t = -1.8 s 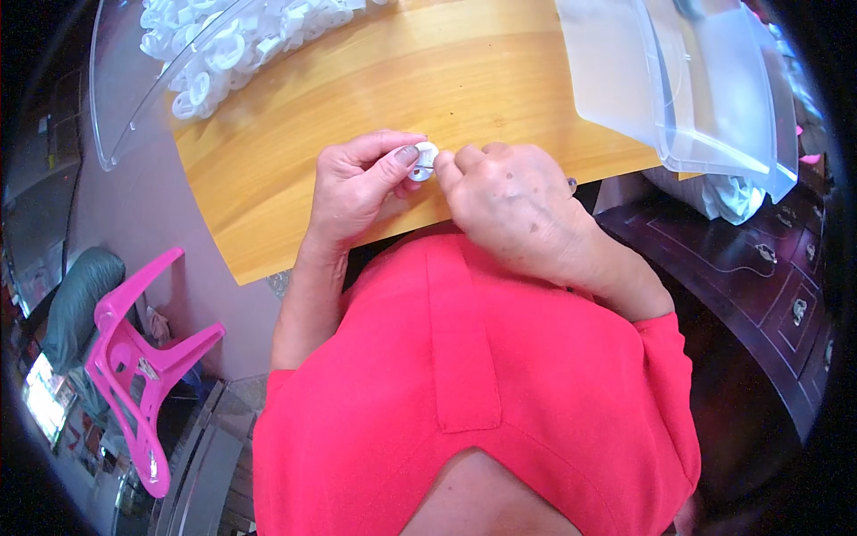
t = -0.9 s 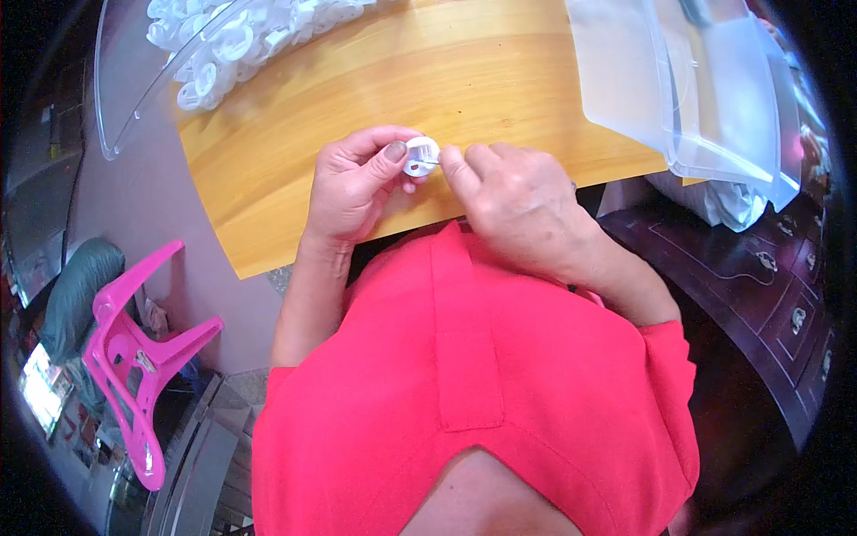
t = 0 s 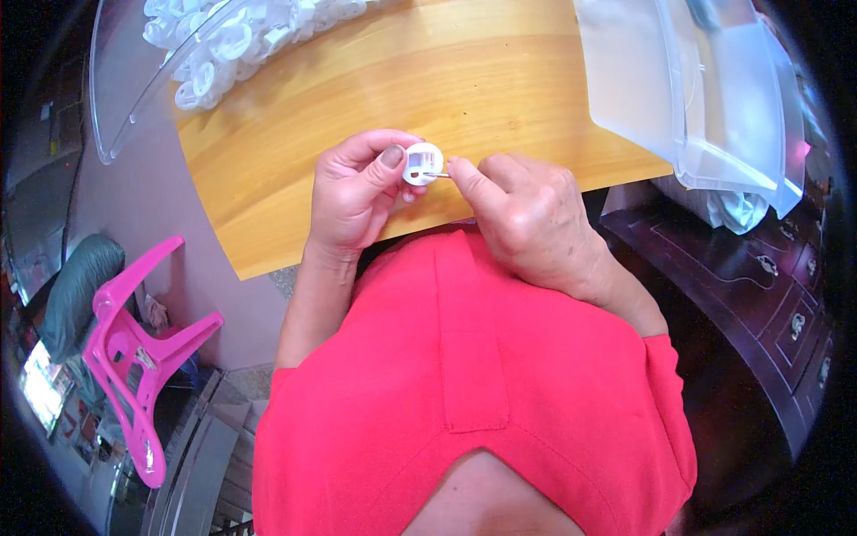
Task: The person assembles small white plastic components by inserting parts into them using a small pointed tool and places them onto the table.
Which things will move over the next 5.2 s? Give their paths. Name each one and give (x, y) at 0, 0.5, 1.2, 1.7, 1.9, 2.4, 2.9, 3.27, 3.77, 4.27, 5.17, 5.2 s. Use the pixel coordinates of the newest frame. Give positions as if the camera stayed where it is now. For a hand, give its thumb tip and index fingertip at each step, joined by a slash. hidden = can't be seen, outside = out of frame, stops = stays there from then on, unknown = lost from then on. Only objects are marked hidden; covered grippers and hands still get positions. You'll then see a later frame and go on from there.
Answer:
small screwdriver: (493, 185) (505, 179) (503, 183) (498, 174) (498, 172) (493, 182) (505, 171) (506, 178) (508, 181) (512, 159) (498, 200) (498, 200)
left hand: (387, 152)/(412, 142) (409, 151)/(423, 142) (417, 153)/(430, 149) (400, 147)/(418, 141) (383, 144)/(412, 137) (381, 144)/(409, 135) (395, 148)/(415, 137) (410, 152)/(424, 140) (418, 152)/(427, 146) (389, 142)/(410, 135) stops
right hand: (485, 197)/(464, 166) (476, 195)/(478, 168) (485, 202)/(477, 172) (481, 196)/(480, 177) (500, 182)/(477, 154) (489, 191)/(472, 165) (474, 187)/(473, 161) (481, 189)/(473, 157) (481, 203)/(487, 187) (508, 173)/(487, 143) (488, 213)/(496, 205) (488, 213)/(496, 206)

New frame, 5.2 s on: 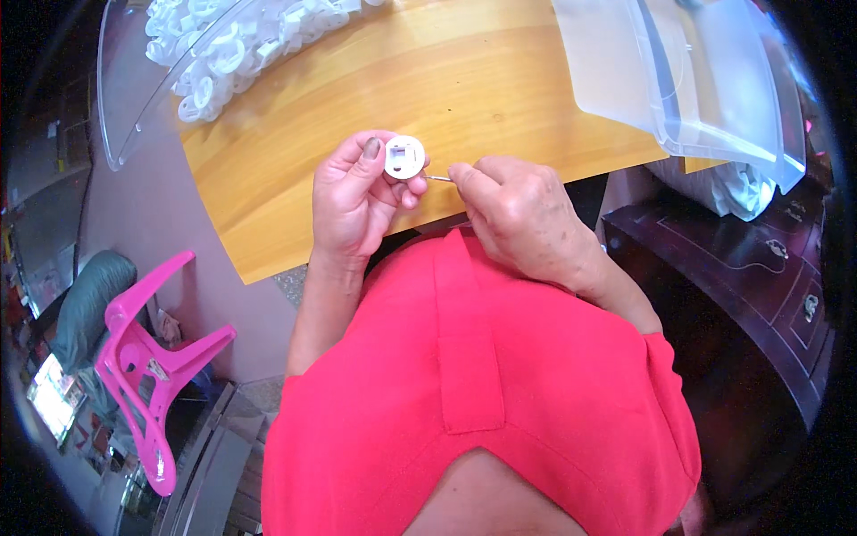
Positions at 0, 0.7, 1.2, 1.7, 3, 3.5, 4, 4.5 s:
small screwdriver: (485, 190) (489, 197) (499, 189) (509, 187) (717, 184) (742, 171) hidden hidden
round white plastic component: (403, 157) (415, 173) (427, 176) (430, 176) hidden hidden hidden hidden
large translucent plastic bin: (652, 56) (652, 56) (652, 56) (652, 56) (652, 56) (644, 9) (687, 35) (732, 48)
left hand: (375, 145)/(397, 140) (383, 164)/(401, 152) (402, 166)/(416, 155) (406, 167)/(420, 156) (182, 12)/outside (322, 48)/(327, 8) (440, 42)/(412, 4) (494, 37)/outside
right hand: (476, 204)/(483, 196) (482, 207)/(466, 182) (489, 198)/(462, 165) (475, 209)/(472, 178) (715, 183)/(709, 175) (772, 142)/(761, 151) unknown

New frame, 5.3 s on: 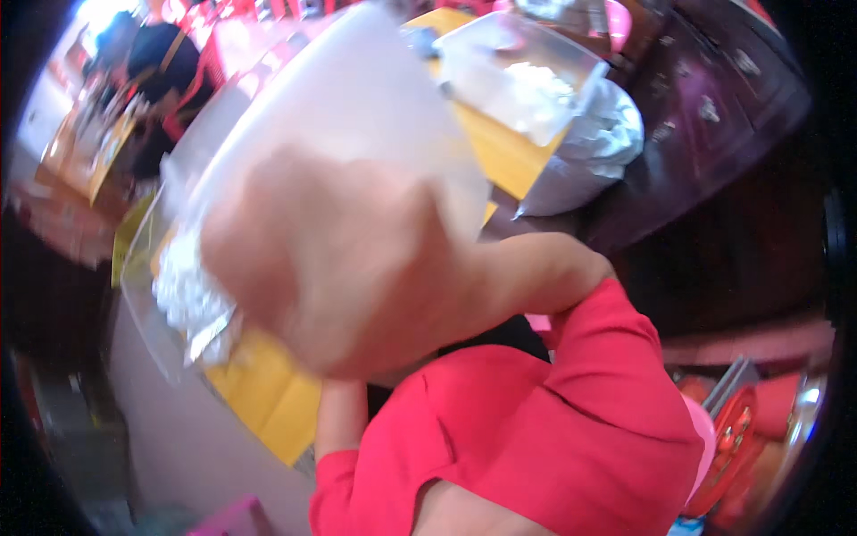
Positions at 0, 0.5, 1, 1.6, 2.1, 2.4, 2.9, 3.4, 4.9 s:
small screwdriver: (438, 101) (370, 184) (516, 41) (517, 96) (516, 138) (389, 313) (335, 324) (334, 326) (365, 335)
large translucent plastic bin: (348, 147) (317, 188) (378, 133) (404, 144) (405, 174) stops
round white plastic component: hidden hidden hidden hidden (282, 307) (281, 312) (322, 339) stops
left hand: (347, 240)/(300, 228) (344, 240)/(318, 222) (318, 256)/(317, 255) (317, 269)/(313, 260) (289, 324)/(273, 313) (290, 318)/(284, 313) (326, 352)/(311, 338) stops
right hand: (242, 279)/(262, 259) (325, 149)/(332, 144) (474, 51)/(496, 56) (510, 98)/(521, 105) (509, 142)/(494, 143) (378, 313)/(370, 314) (332, 334)/(327, 338) (338, 334)/(328, 341) (364, 340)/(334, 336)

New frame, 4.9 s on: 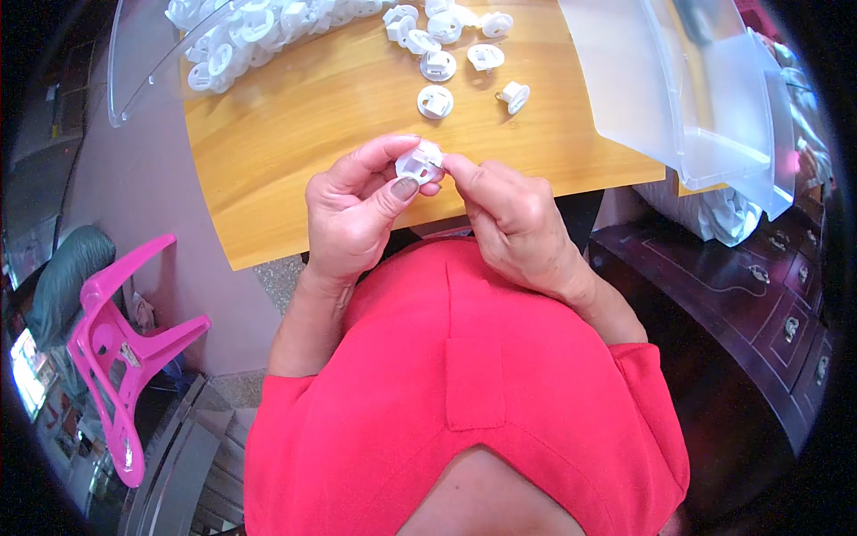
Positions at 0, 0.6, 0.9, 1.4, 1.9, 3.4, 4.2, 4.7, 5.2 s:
small screwdriver: (489, 194) (491, 192) (492, 190) (498, 194) (515, 199) (501, 199) (491, 208) (503, 208) (517, 206)
round white plastic component: (419, 163) (421, 160) (424, 163) (430, 170) (438, 187) (433, 176) (433, 170) (433, 172) (446, 180)
left hand: (411, 183)/(414, 141) (404, 172)/(412, 133) (409, 174)/(416, 135) (423, 184)/(425, 144) (426, 196)/(434, 163) (427, 192)/(431, 152) (435, 191)/(426, 146) (438, 194)/(433, 154) (442, 191)/(450, 165)
right hand: (475, 194)/(445, 161) (486, 197)/(451, 156) (491, 199)/(457, 153) (491, 202)/(460, 159) (488, 213)/(474, 175) (484, 210)/(469, 174) (476, 211)/(464, 182) (473, 216)/(466, 188) (481, 215)/(484, 195)

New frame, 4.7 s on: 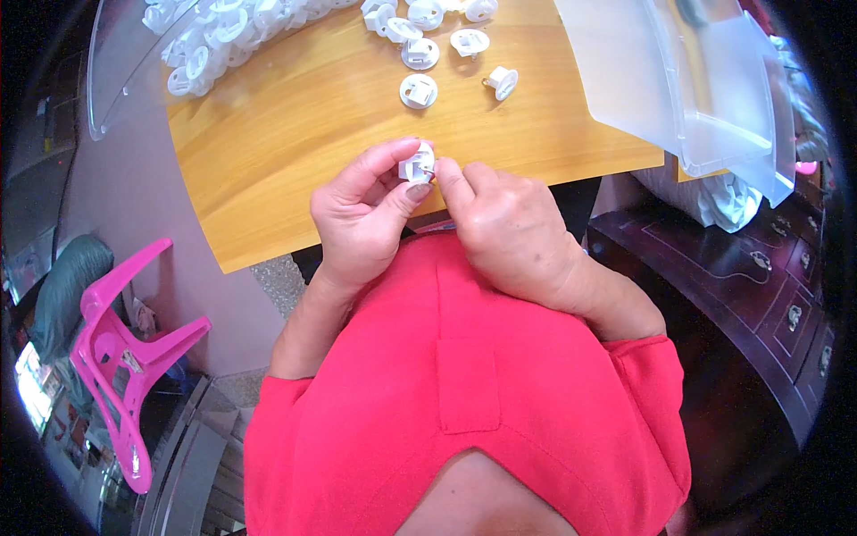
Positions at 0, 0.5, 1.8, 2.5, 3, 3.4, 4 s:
small screwdriver: (493, 198) (508, 196) (504, 201) (503, 175) (535, 196) (541, 203) (477, 138)
round white plastic component: (418, 163) (432, 171) (427, 181) (391, 125) hidden hidden hidden
round white plastic component: (418, 91) (418, 91) (418, 91) (418, 91) (418, 91) (417, 96) (437, 151)
left hand: (424, 185)/(417, 145) (429, 182)/(436, 156) (412, 186)/(426, 154) (383, 142)/(383, 110) outside (409, 110)/(425, 88) (402, 148)/(426, 126)
right hand: (461, 207)/(454, 178) (470, 206)/(473, 185) (464, 214)/(477, 200) (487, 188)/(475, 153) (503, 185)/(497, 162) (503, 187)/(500, 171) (464, 145)/(453, 147)

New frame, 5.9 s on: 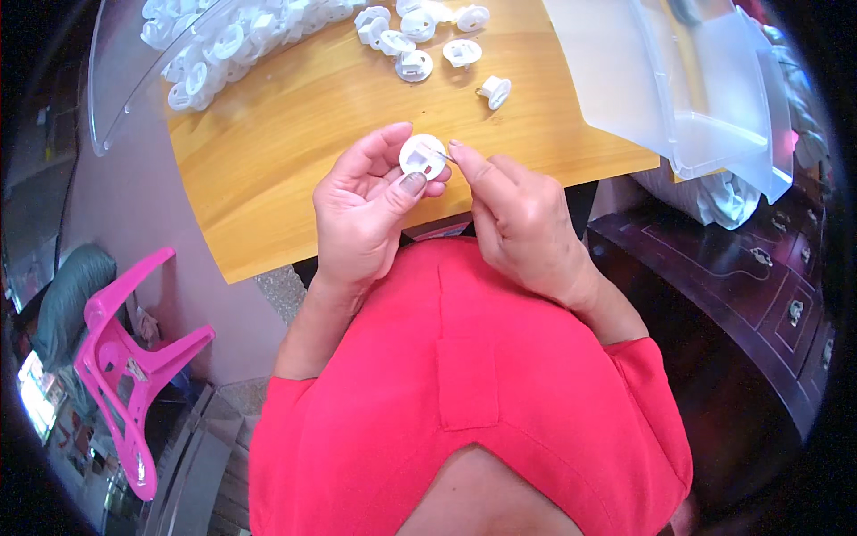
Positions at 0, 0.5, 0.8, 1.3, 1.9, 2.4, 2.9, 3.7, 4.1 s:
small screwdriver: (487, 185) (491, 185) (493, 185) (508, 194) (516, 199) (505, 194) (509, 196) (494, 201) (493, 206)
round white plastic component: (423, 157) (425, 159) (426, 162) (432, 174) (431, 190) (425, 172) (423, 180) (424, 163) (423, 169)
left hand: (418, 177)/(412, 135) (424, 183)/(419, 138) (425, 185)/(420, 140) (430, 196)/(425, 151) (425, 210)/(426, 167) (420, 192)/(422, 142) (420, 199)/(421, 156) (427, 191)/(416, 142) (428, 190)/(423, 150)
right hand: (477, 197)/(458, 157) (482, 201)/(465, 155) (488, 198)/(464, 152) (483, 208)/(467, 162) (485, 212)/(471, 177) (483, 209)/(466, 162) (476, 211)/(463, 172) (470, 204)/(456, 178) (463, 214)/(456, 177)

